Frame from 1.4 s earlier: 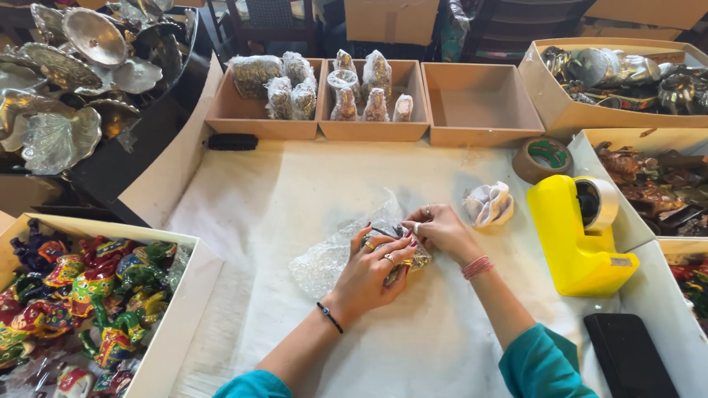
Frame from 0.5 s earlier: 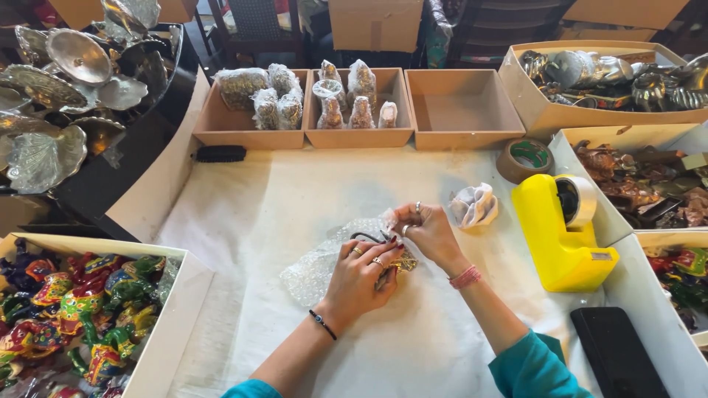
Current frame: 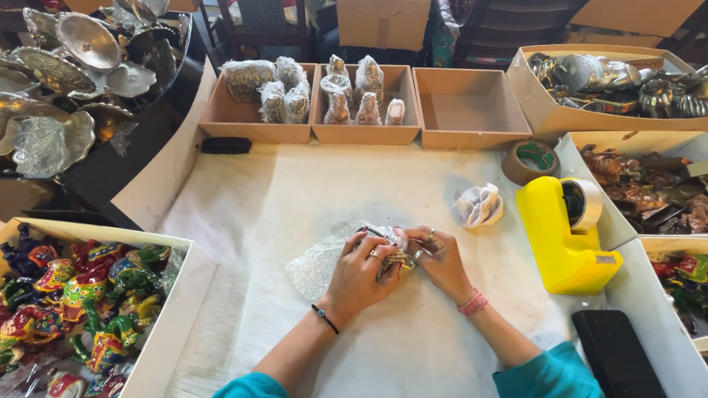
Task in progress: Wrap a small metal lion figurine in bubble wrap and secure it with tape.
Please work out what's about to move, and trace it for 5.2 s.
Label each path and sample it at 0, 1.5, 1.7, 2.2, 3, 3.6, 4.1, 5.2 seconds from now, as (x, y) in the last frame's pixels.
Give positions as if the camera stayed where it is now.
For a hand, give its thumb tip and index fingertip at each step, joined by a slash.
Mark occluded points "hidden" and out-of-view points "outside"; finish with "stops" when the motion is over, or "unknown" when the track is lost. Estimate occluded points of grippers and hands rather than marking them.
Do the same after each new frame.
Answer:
small metal lion figurine: (387, 250) (374, 256) (378, 249) (382, 238) (384, 241) stops
bubble wrap sheet: (337, 258) (352, 265) (358, 251) (360, 228) (371, 228) (379, 230) (379, 226) (385, 234)
left hand: (397, 265)/(396, 252) (352, 248)/(336, 227) (349, 262)/(332, 227) (330, 232)/(319, 264) (356, 238)/(366, 231) (376, 252)/(381, 231) (392, 272)/(382, 233) (414, 287)/(397, 236)
right hand: (411, 247)/(401, 237) (391, 280)/(389, 256) (391, 275)/(390, 250) (389, 262)/(399, 239) (387, 267)/(394, 244) (396, 271)/(391, 246) (406, 274)/(394, 250) (387, 209)/(385, 206)

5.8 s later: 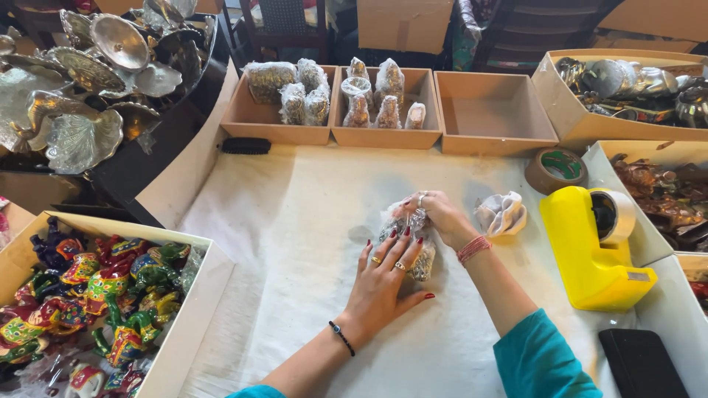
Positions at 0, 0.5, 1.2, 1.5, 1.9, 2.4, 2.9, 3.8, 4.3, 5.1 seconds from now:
right hand: (415, 199)/(406, 204) (414, 190)/(421, 173) (447, 190)/(444, 190) (451, 199)/(439, 198) (436, 223)/(413, 205) (431, 221)/(430, 217) (437, 231)/(424, 216) (423, 223)/(425, 217) (418, 222)/(412, 216) (424, 234)/(421, 209)

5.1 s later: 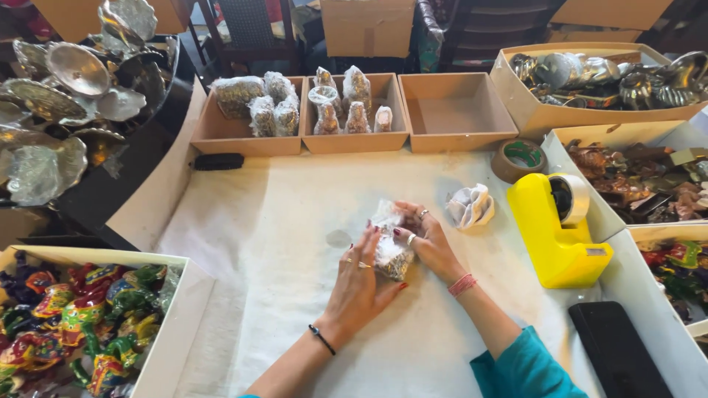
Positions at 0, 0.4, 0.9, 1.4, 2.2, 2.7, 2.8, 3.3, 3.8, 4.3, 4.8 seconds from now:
bubble wrap sheet: (389, 240) (389, 240) (375, 234) (377, 235) (383, 232) (383, 233) (382, 237) (386, 242) (396, 243) (384, 251) (384, 256)
left hand: (405, 286)/(381, 233) (385, 252)/(363, 222) (349, 225)/(367, 222) (363, 242)/(371, 226) (392, 272)/(370, 218) (378, 238)/(367, 227) (373, 232)/(368, 228) (367, 232)/(373, 221) (391, 255)/(389, 227) (372, 230)/(365, 220) (374, 225)/(380, 220)
right hand: (399, 232)/(394, 209) (407, 235)/(407, 204) (389, 246)/(390, 239) (398, 255)/(383, 242) (390, 249)/(390, 239) (392, 247)/(399, 216) (389, 251)/(398, 218) (387, 248)/(395, 229) (400, 238)/(397, 222) (396, 243)/(393, 237) (391, 250)/(387, 247)

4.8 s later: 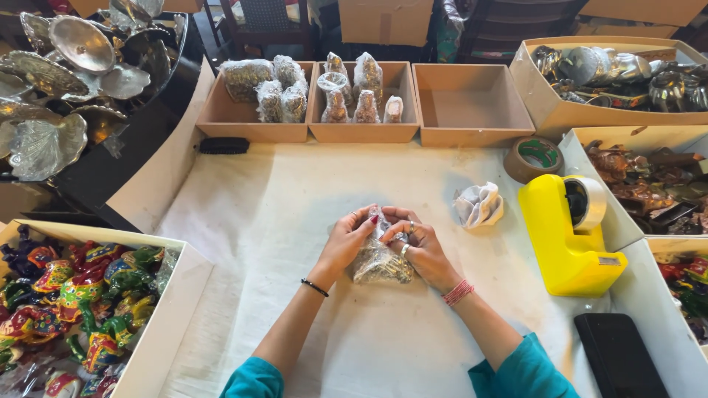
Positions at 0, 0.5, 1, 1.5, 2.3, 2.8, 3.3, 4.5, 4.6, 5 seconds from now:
small metal lion figurine: (383, 254) (382, 257) (385, 259) (385, 259) (379, 257) (376, 256) (379, 253) (366, 253) stops
bubble wrap sheet: (382, 250) (380, 253) (385, 256) (385, 256) (377, 254) (375, 253) (377, 248) (365, 252) stops
left hand: (374, 218)/(381, 214) (372, 217)/(378, 216) (380, 223)/(384, 218) (378, 226)/(391, 219) (369, 220)/(380, 230) (372, 228)/(380, 231) (383, 243)/(382, 223) (337, 204)/(380, 226) (349, 210)/(377, 227) (358, 227)/(370, 230)
right hand: (388, 244)/(384, 241) (385, 239)/(381, 234) (389, 235)/(383, 219) (395, 232)/(390, 225) (390, 234)/(381, 226) (389, 234)/(380, 225) (388, 231)/(385, 222) (377, 266)/(370, 238) stops

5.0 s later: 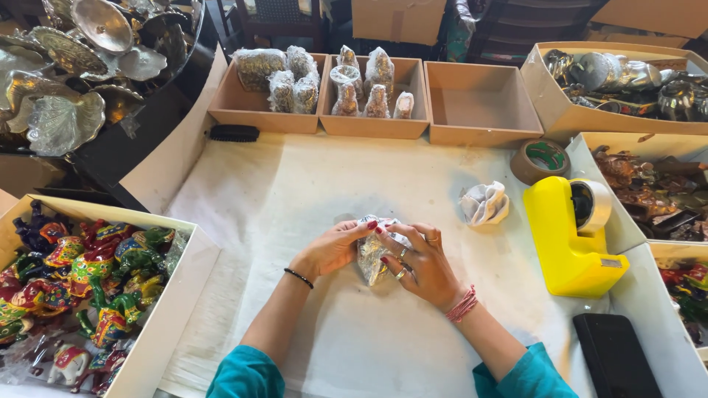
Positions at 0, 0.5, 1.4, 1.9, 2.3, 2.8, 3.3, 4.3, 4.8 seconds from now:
small metal lion figurine: (377, 251) (372, 251) (381, 237) stops
piece of clear tape: hidden hidden hidden hidden (609, 236) (620, 254) (613, 275) (410, 217) (381, 217)
left hand: (366, 221)/(378, 226) (366, 230)/(373, 228) (367, 222)/(372, 208) (366, 223)/(373, 221) (366, 221)/(372, 222) (364, 220)/(371, 219) (363, 221)/(369, 222) (370, 223)/(375, 210) (385, 231)/(377, 206)
right hand: (386, 261)/(378, 233) (389, 262)/(379, 242) (523, 212)/(522, 205) (644, 238)/(649, 233) (613, 240)/(622, 247) (639, 260)/(649, 255) (617, 278)/(633, 279) (418, 221)/(415, 215) (386, 219)/(392, 215)

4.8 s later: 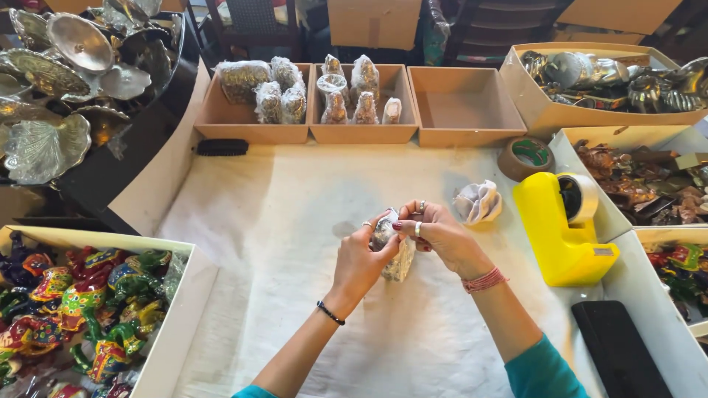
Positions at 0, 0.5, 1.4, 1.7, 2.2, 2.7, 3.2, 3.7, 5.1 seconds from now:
small metal lion figurine: (392, 245) (394, 246) (394, 246) (395, 247) (391, 243) (388, 241) (394, 223) (392, 232) (394, 239)
bubble wrap sheet: (392, 244) (394, 244) (394, 245) (395, 246) (391, 242) (388, 240) (394, 222) (392, 231) (394, 239)
left hand: (398, 237)/(387, 212) (401, 239)/(389, 214) (401, 243)/(389, 213) (403, 251)/(389, 217) (390, 235)/(389, 218) (389, 235)/(386, 222) (379, 228)/(373, 209) (375, 233)/(387, 231) (378, 225)/(392, 235)
right hand: (397, 225)/(403, 220) (399, 227)/(403, 223) (399, 233)/(404, 231) (399, 234)/(407, 231) (395, 234)/(415, 238) (397, 245)/(408, 239) (396, 233)/(425, 203) (395, 252)/(410, 197) (410, 235)/(406, 205)

